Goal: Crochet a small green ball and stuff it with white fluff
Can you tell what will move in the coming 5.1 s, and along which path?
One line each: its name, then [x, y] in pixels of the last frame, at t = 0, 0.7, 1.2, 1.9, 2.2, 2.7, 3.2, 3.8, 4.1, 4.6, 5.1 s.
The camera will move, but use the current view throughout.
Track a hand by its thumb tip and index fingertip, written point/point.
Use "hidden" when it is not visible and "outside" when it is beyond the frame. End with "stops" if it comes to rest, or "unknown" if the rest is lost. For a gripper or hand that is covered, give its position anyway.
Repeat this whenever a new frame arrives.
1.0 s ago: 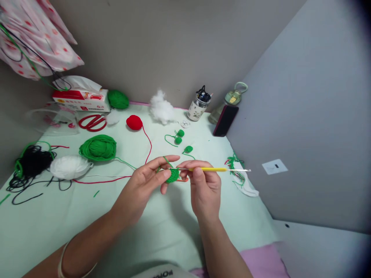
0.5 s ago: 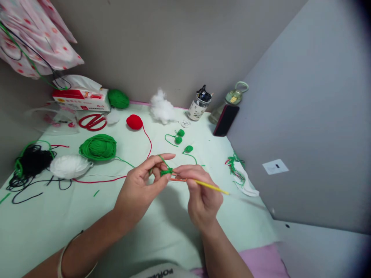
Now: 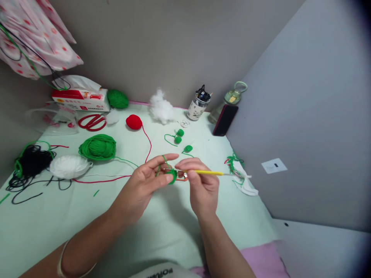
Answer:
yellow-handled crochet hook: [206, 172] [206, 172] [209, 163] [207, 170] [204, 174] [215, 165] [212, 184] [207, 178] [189, 206] [210, 167] [215, 167]
small green crochet piece in progress: [172, 177] [172, 175] [170, 176] [176, 179] [178, 182] [177, 182] [170, 177] [174, 178] [169, 181] [178, 178] [174, 178]
left hand: [175, 170]/[176, 154] [174, 167]/[177, 156] [174, 171]/[179, 159] [177, 174]/[180, 159] [179, 178]/[181, 160] [177, 179]/[183, 161] [174, 176]/[175, 157] [177, 174]/[179, 158] [174, 168]/[177, 157] [178, 176]/[182, 160] [177, 177]/[180, 160]
right hand: [190, 169]/[183, 169] [190, 169]/[183, 168] [201, 160]/[193, 165] [192, 168]/[184, 169] [183, 175]/[182, 173] [200, 166]/[194, 170] [189, 179]/[179, 178] [188, 171]/[182, 172] [179, 181]/[172, 175] [192, 166]/[187, 168] [198, 168]/[191, 173]

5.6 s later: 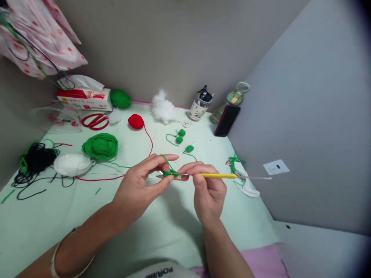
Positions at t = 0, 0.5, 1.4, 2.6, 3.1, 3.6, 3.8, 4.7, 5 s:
yellow-handled crochet hook: [217, 175] [189, 219] [210, 162] [191, 205] [207, 170] [209, 189] [184, 208] [210, 169] [207, 166]
small green crochet piece in progress: [170, 175] [177, 176] [172, 183] [175, 171] [174, 176] [171, 174] [174, 171] [173, 177] [174, 178]
left hand: [173, 174]/[177, 159] [177, 173]/[178, 153] [177, 179]/[187, 166] [174, 169]/[176, 154] [176, 172]/[180, 159] [173, 171]/[174, 156] [175, 170]/[174, 153] [173, 170]/[179, 161] [180, 181]/[181, 157]
right hand: [195, 173]/[186, 175] [180, 184]/[169, 180] [201, 162]/[193, 169] [180, 179]/[171, 175] [192, 167]/[182, 167] [187, 178]/[178, 173] [176, 181]/[165, 177] [195, 167]/[186, 168] [193, 165]/[186, 168]

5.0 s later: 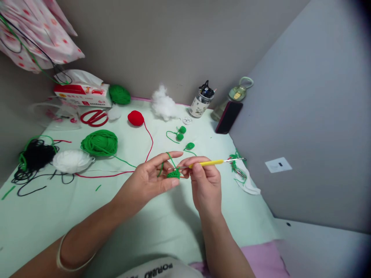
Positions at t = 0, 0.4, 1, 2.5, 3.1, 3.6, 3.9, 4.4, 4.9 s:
yellow-handled crochet hook: [209, 163] [214, 164] [204, 199] [209, 174] [216, 164] [219, 183] [209, 176] [211, 165] [213, 162]
small green crochet piece in progress: [174, 175] [171, 175] [166, 171] [176, 175] [171, 174] [174, 175] [176, 174] [174, 176] [174, 176]
left hand: [180, 178]/[181, 154] [178, 177]/[180, 157] [168, 170]/[179, 161] [181, 179]/[183, 157] [176, 174]/[179, 156] [177, 169]/[180, 153] [178, 170]/[181, 153] [175, 171]/[183, 156] [179, 177]/[182, 157]
right hand: [194, 163]/[186, 165] [198, 165]/[189, 168] [182, 181]/[173, 177] [191, 167]/[182, 167] [202, 163]/[191, 167] [194, 175]/[184, 172] [186, 170]/[178, 167] [197, 164]/[188, 165] [201, 161]/[191, 166]

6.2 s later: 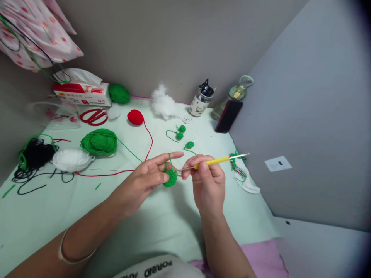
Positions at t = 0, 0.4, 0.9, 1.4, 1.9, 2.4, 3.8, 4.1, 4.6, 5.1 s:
yellow-handled crochet hook: [213, 161] [206, 176] [215, 161] [207, 197] [194, 194] [208, 168] [207, 188] [218, 170] [213, 161] [216, 164]
small green crochet piece in progress: [170, 178] [176, 173] [174, 175] [176, 176] [172, 172] [178, 176] [167, 169] [172, 172] stops
left hand: [174, 173]/[183, 154] [180, 175]/[182, 155] [176, 171]/[179, 156] [178, 169]/[180, 154] [175, 166]/[177, 152] [177, 170]/[183, 156] [169, 172]/[179, 159] [174, 173]/[178, 158] [177, 173]/[178, 160] [176, 173]/[178, 161]
right hand: [200, 161]/[190, 166] [189, 169]/[180, 169] [202, 161]/[192, 165] [187, 177]/[178, 173] [178, 175]/[170, 169] [192, 165]/[184, 165] [184, 179]/[174, 177] [197, 169]/[186, 170] [202, 159]/[191, 165] [199, 164]/[189, 167]

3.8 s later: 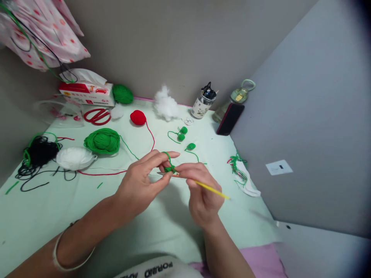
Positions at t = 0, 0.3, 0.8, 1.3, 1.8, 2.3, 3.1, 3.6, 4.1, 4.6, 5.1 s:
yellow-handled crochet hook: [210, 189] [221, 172] [216, 162] [218, 166] [194, 213] [223, 171] [214, 166] [219, 164] [200, 220] [218, 177] [195, 201]
small green crochet piece in progress: [170, 169] [175, 173] [175, 175] [175, 176] [169, 169] [171, 175] [178, 179] [176, 175] [172, 171] [170, 173] [174, 178]
left hand: [171, 172]/[181, 160] [176, 174]/[181, 159] [179, 173]/[181, 161] [179, 173]/[181, 162] [171, 170]/[177, 161] [174, 168]/[179, 153] [180, 174]/[186, 157] [179, 172]/[182, 157] [179, 169]/[177, 151] [174, 166]/[176, 151] [179, 169]/[180, 150]
right hand: [187, 180]/[177, 177] [200, 170]/[189, 171] [205, 161]/[194, 166] [202, 165]/[192, 168] [179, 181]/[169, 180] [204, 169]/[195, 169] [200, 165]/[191, 169] [206, 164]/[195, 166] [182, 185]/[172, 180] [200, 172]/[191, 170] [182, 176]/[175, 170]

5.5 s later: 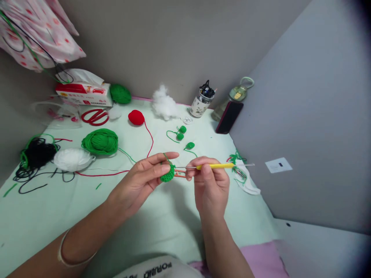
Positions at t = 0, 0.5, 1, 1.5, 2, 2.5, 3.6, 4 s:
yellow-handled crochet hook: [217, 166] [213, 162] [184, 211] [212, 170] [208, 162] [211, 165] [220, 171] [220, 174]
small green crochet piece in progress: [168, 172] [174, 177] [173, 170] [175, 175] [170, 180] [176, 177] [172, 174] [171, 172]
left hand: [173, 165]/[177, 156] [174, 171]/[179, 157] [176, 169]/[176, 150] [179, 171]/[180, 151] [175, 172]/[183, 156] [174, 170]/[182, 155] stops
right hand: [202, 164]/[193, 165] [201, 162]/[192, 166] [178, 180]/[166, 175] [196, 167]/[188, 168] [198, 162]/[189, 167] [197, 163]/[188, 165] [203, 168]/[193, 170] [199, 170]/[190, 171]

